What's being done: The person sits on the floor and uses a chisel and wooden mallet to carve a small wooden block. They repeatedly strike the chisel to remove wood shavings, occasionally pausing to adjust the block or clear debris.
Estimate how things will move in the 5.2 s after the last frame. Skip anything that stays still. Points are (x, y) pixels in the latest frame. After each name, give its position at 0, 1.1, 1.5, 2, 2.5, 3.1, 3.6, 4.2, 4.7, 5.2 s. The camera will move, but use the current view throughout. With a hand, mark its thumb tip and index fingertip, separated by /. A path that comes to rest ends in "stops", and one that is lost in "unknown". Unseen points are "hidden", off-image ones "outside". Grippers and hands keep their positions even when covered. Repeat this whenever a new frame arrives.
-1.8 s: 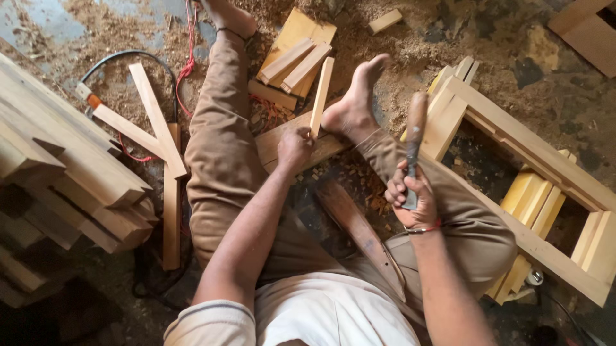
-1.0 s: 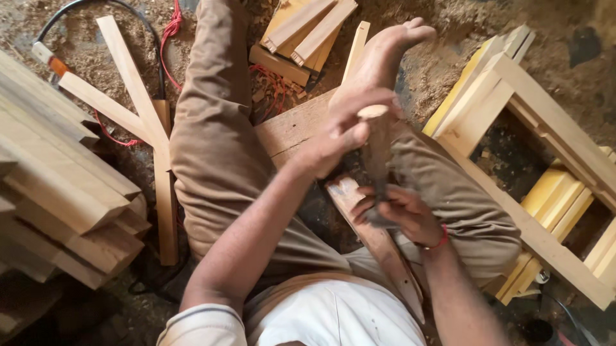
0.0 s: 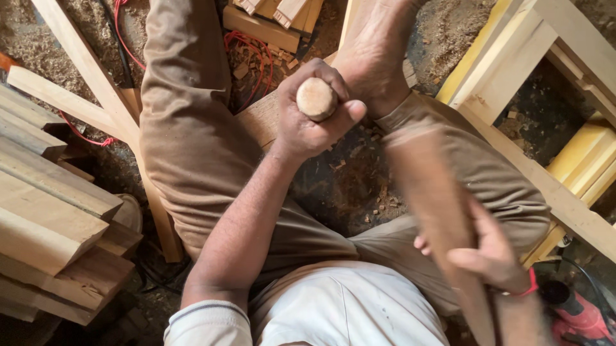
wood-handled chisel: (317, 99) hidden hidden (329, 120) (306, 98) (350, 62) (351, 69) (352, 74) (356, 53) (371, 55)
dark wooden club mallet: (443, 221) (428, 113) (435, 114) (521, 129) (535, 132) (527, 94) (453, 45) (451, 45) (471, 47) (582, 50)
left hand: (358, 108)/(338, 102) (377, 115)/(375, 98) (369, 116)/(363, 94) (361, 124)/(345, 121) (350, 106)/(331, 102) (387, 72)/(364, 70) (381, 76)/(387, 62) (380, 77)/(385, 60) (394, 72)/(377, 62) (403, 63)/(389, 57)
right hand: (456, 254)/(437, 184) (452, 150)/(501, 113) (473, 164)/(531, 129) (494, 204)/(600, 135) (493, 216)/outside (489, 181)/(608, 104) (488, 120)/(538, 70) (481, 113)/(555, 44) (479, 135)/(564, 59) (531, 139)/outside

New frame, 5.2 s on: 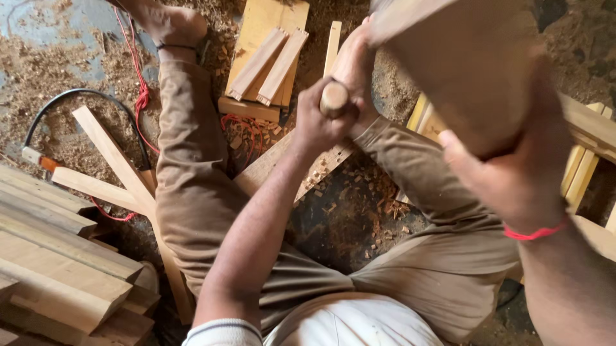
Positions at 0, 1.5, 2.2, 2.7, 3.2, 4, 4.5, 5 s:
wood-handled chisel: (334, 99) hidden (318, 106) (317, 101) (327, 96) (332, 107) (314, 93) (319, 95)
dark wooden club mallet: (462, 72) (390, 110) (430, 88) (425, 86) (396, 61) (434, 67) (464, 78) (446, 79)
left hand: (359, 101)/(348, 98) (359, 119)/(356, 100) (347, 108)/(332, 109) (346, 106)/(331, 108) (354, 105)/(340, 103) (352, 112)/(341, 105) (346, 100)/(331, 100) (348, 102)/(334, 101)
right hand: (451, 139)/(504, 77) (420, 139)/(414, 99) (436, 151)/(482, 86) (432, 151)/(479, 90) (428, 125)/(458, 69) (435, 130)/(491, 62) (448, 142)/(505, 62) (438, 144)/(484, 69)

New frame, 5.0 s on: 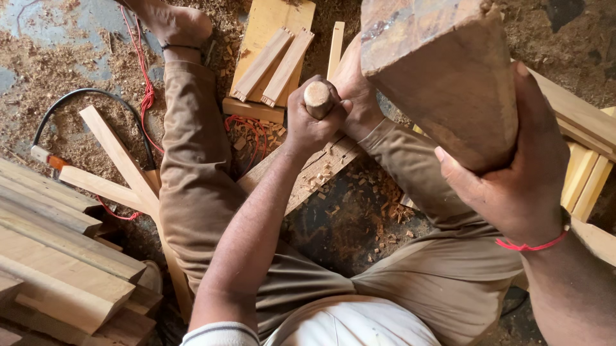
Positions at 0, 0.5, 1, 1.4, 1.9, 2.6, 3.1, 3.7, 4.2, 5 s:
wood-handled chisel: (319, 98) (330, 100) (325, 109) hidden hidden hidden (295, 139) (369, 209) (432, 251) (459, 276)
dark wooden club mallet: (448, 82) (444, 82) (394, 76) (383, 93) (379, 95) (390, 98) (399, 197) (366, 261) stops
narrow pale wooden block: (335, 55) (335, 55) (335, 55) (335, 55) (335, 55) (335, 55) (335, 55) (335, 55) (315, 129) (333, 86)
left hand: (349, 105)/(334, 104) (358, 106)/(342, 106) (348, 113)/(348, 98) (349, 116)/(355, 106) (346, 117)/(347, 101) (355, 115)/(355, 104) (326, 127)/(313, 128) (358, 187)/(364, 174) (322, 133)/(314, 127) (337, 135)/(326, 138)
right hand: (440, 148)/(486, 71) (441, 145)/(502, 54) (435, 131)/(457, 57) (420, 128)/(424, 84) (417, 123)/(416, 86) (417, 140)/(414, 94) (393, 240)/(419, 185) (378, 252)/(367, 240) (447, 297)/(429, 281) (473, 324)/(450, 302)

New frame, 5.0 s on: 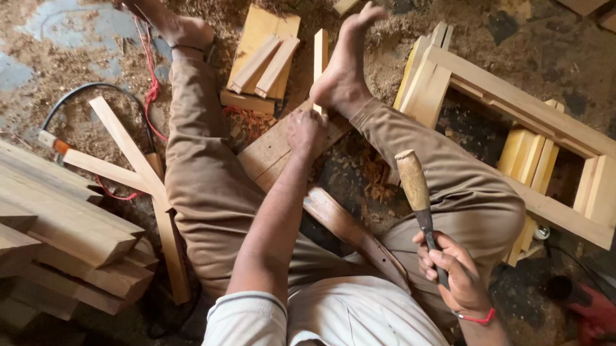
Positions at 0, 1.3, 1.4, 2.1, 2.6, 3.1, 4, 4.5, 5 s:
wood-handled chisel: (423, 213) (381, 90) (383, 90) (377, 82) (379, 95) (382, 99) (369, 101) (369, 99) (372, 95)
dark wooden club mallet: (352, 234) (357, 229) (361, 233) (445, 203) (475, 117) (488, 144) (444, 91) (446, 97) (431, 149)
narrow pale wooden block: (321, 67) (273, 60) stops
left hand: (323, 113)/(315, 117) (400, 109)/(391, 85) (394, 110)/(388, 90) (391, 102)/(383, 81) (391, 108)/(387, 85) (388, 115)/(388, 98) (378, 114)/(374, 100) (375, 114)/(375, 98) (380, 108)/(379, 86)
right hand: (434, 249)/(417, 239) (357, 246)/(355, 194) (360, 256)/(360, 202) (425, 232)/(438, 198) (448, 161)/(452, 143) (437, 147)/(463, 118) (426, 143)/(450, 101) (419, 143)/(424, 106) (408, 175)/(413, 169)

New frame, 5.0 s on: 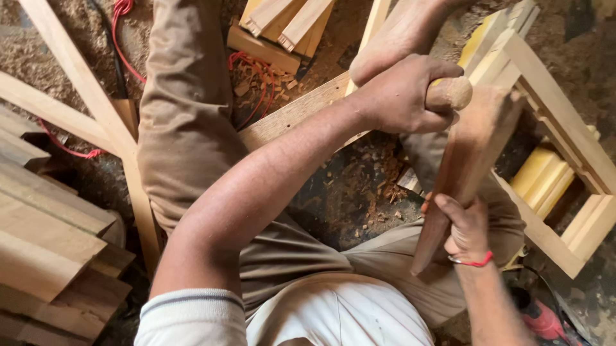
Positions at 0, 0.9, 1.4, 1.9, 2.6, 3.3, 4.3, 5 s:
wood-handled chisel: (445, 94) (449, 89) (434, 93) (444, 103) (426, 96) (443, 92) (440, 93) (453, 94)
dark wooden club mallet: (467, 163) (573, 152) (501, 118) (586, 243) (564, 122) (587, 176) (565, 120) (586, 206)
left hand: (450, 117)/(459, 85) (448, 116)/(452, 92) (436, 120)/(450, 103) (443, 121)/(446, 100) (430, 123)/(437, 104) (446, 116)/(449, 96) (443, 116)/(445, 95) (454, 119)/(460, 87)
right hand: (441, 195)/(441, 183) (502, 218)/(519, 205) (482, 214)/(522, 190) (523, 245)/(533, 238) (490, 221)/(528, 209) (525, 234)/(540, 230) (503, 219)/(531, 207) (531, 244)/(534, 242)

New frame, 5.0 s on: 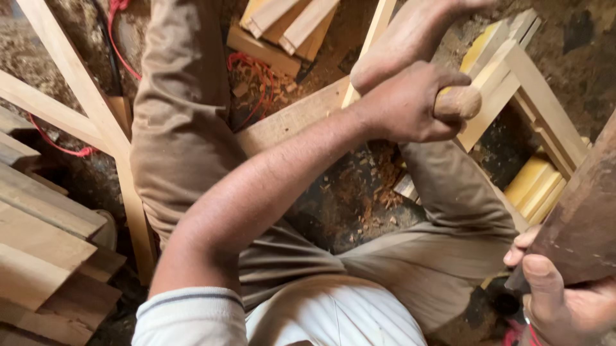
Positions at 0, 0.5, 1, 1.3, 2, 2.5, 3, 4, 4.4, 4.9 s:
wood-handled chisel: (454, 104) (444, 103) (446, 103) (446, 98) (439, 106) (439, 93) (435, 97) (436, 111) (436, 128) (431, 104)
dark wooden club mallet: (582, 216) (583, 196) (577, 207) (575, 219) (578, 158) (535, 116) (532, 118) (594, 162) (584, 219) (496, 123)
left hand: (454, 129)/(461, 97) (444, 123)/(448, 104) (445, 127)/(451, 108) (446, 124)/(449, 102) (440, 128)/(449, 105) (441, 118)/(453, 90) (434, 123)/(443, 104) (433, 129)/(441, 113) (436, 140)/(450, 120) (429, 124)/(442, 100)
right hand: (530, 252)/(531, 251) (524, 251)/(532, 251) (526, 249)/(532, 247) (533, 253)/(530, 253) (521, 240)/(538, 236) (488, 225)/(524, 206) (484, 224)/(518, 207) (530, 249)/(548, 232) (530, 254)/(537, 252) (469, 222)/(502, 202)

